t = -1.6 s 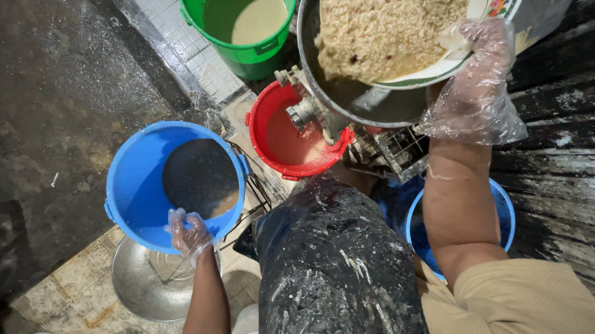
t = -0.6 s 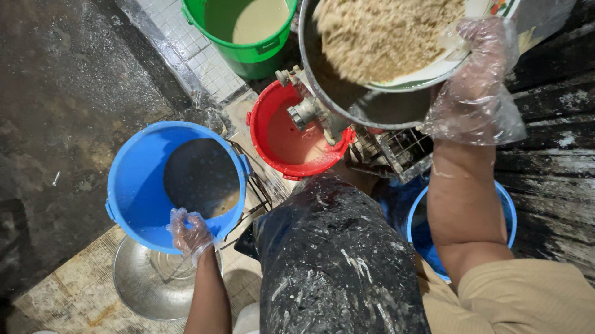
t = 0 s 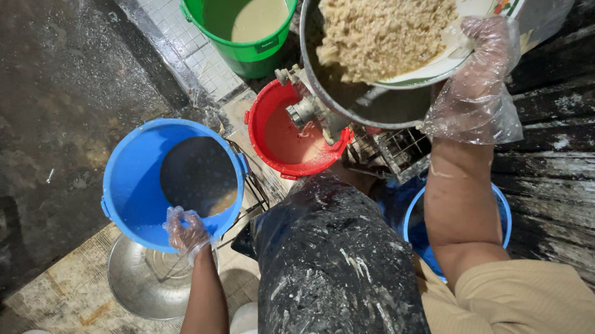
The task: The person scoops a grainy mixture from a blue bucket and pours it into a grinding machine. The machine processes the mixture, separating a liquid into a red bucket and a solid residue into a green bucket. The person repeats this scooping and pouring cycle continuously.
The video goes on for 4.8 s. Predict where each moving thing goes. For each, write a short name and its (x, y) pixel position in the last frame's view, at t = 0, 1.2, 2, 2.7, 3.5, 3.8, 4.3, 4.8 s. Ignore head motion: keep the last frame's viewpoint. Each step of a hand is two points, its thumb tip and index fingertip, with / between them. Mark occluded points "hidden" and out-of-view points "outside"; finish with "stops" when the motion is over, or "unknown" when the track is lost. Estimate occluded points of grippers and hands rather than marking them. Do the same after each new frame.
white enamel bowl with green rim and floral pattern: (418, 22) (419, 24) (206, 137) (210, 158) (199, 191) (193, 163) (260, 79) outside
left hand: (182, 214)/(179, 209) (185, 215)/(181, 209) (182, 219)/(174, 207) (185, 221)/(174, 209) (192, 232)/(177, 228) (138, 251)/(116, 235) (167, 126)/(167, 87) (187, 193)/(183, 180)
right hand: (475, 23)/(472, 12) (477, 28)/(474, 20) (263, 176)/(259, 144) (221, 167)/(208, 163) (216, 170)/(199, 160) (228, 152)/(226, 152) (340, 81)/(330, 72) (564, 37)/(558, 29)

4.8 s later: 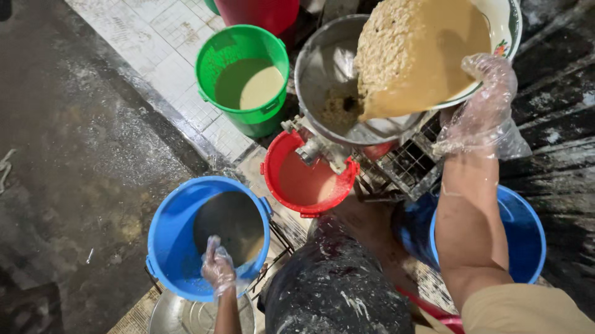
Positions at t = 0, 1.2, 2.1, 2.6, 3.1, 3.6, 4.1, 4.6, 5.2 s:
white enamel bowl with green rim and floral pattern: (439, 46) (394, 49) (383, 60) (380, 60) (380, 64) (378, 64) (375, 66) (377, 66) (380, 63)
left hand: (218, 247)/(213, 236) (224, 260)/(220, 256) stops
right hand: (480, 64)/(475, 60) (436, 56)/(426, 48) (417, 62)/(409, 56) (421, 58)/(413, 57) (435, 56)/(417, 57) (421, 61)/(416, 59) (412, 60)/(410, 53) (411, 57)/(410, 45) (421, 53)/(413, 53)

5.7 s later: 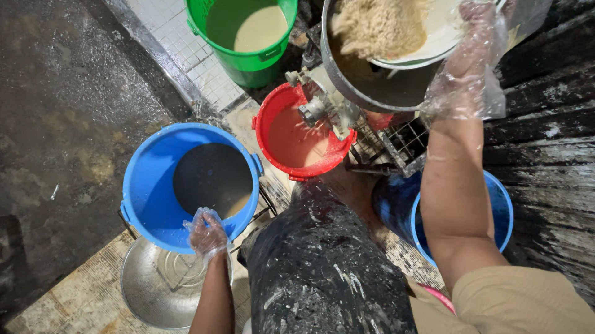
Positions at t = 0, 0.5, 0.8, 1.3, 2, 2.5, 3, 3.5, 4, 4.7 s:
white enamel bowl with green rim and floral pattern: (420, 17) (430, 20) (214, 134) (196, 179) (222, 206) (204, 167) (276, 94) outside outside outside
left hand: (206, 213)/(205, 213) (201, 215)/(199, 209) (193, 218)/(185, 209) (188, 224)/(175, 214) (199, 225)/(183, 220) (167, 241)/(155, 226) (181, 123)/(206, 86) (180, 191)/(191, 182) (202, 211)/(195, 203) (203, 212)/(200, 206)
right hand: (464, 14)/outside (482, 24)/outside (269, 160)/(265, 138) (204, 184)/(188, 184) (229, 185)/(220, 186) (238, 148)/(238, 153) (345, 104)/(323, 91) (555, 21)/(546, 16) (543, 23)/(532, 17) (507, 22)/(496, 18)

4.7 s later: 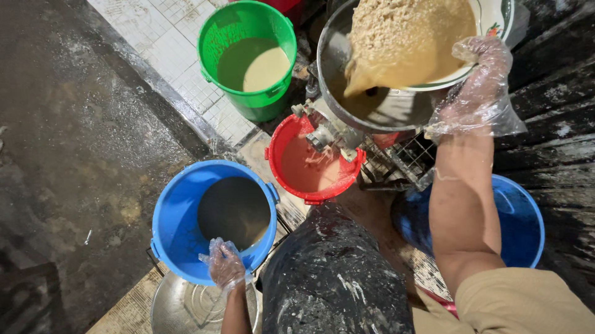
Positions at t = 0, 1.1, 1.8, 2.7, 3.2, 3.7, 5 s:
white enamel bowl with green rim and floral pattern: (430, 30) (410, 32) (408, 35) (412, 37) (409, 43) (406, 49) (397, 64)
right hand: (478, 45)/(468, 43) (458, 38)/(444, 36) (468, 39)/(452, 44) (474, 46)/(451, 43) (459, 47)/(450, 47) (452, 49)/(449, 42) (459, 52)/(461, 43)

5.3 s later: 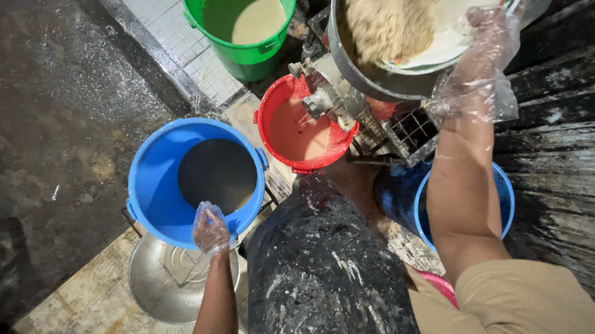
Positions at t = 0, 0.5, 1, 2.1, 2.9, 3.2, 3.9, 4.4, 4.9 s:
white enamel bowl with green rim and floral pattern: (430, 19) (359, 50) (203, 182) (211, 187) (342, 42) outside outside outside outside
left hand: (209, 207)/(207, 204) (198, 214)/(191, 204) (192, 211)/(174, 205) (201, 234)/(182, 229) (198, 124)/(216, 93) (196, 180)/(189, 170) (198, 205)/(194, 202) (202, 205)/(198, 202) (201, 207)/(198, 205)
right hand: (492, 20)/(506, 1) (404, 89)/(437, 42) (228, 182)/(199, 179) (229, 161)/(222, 160) (411, 48)/(395, 39) outside (543, 4)/outside outside outside

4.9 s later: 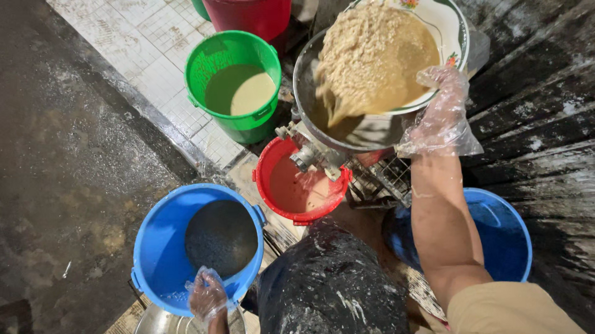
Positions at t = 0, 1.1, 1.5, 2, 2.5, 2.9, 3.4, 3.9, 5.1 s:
white enamel bowl with green rim and floral pattern: (393, 52) (392, 61) (391, 60) (387, 60) (380, 64) (383, 62) (381, 64) (380, 67) (387, 65)
right hand: (435, 67)/(426, 60) (436, 74)/(428, 68) (433, 74)/(424, 68) (436, 71)/(421, 69) (432, 73)/(419, 69) (427, 72)/(421, 68) (434, 73)/(418, 71) (425, 74)/(418, 71) (413, 73)/(418, 61)

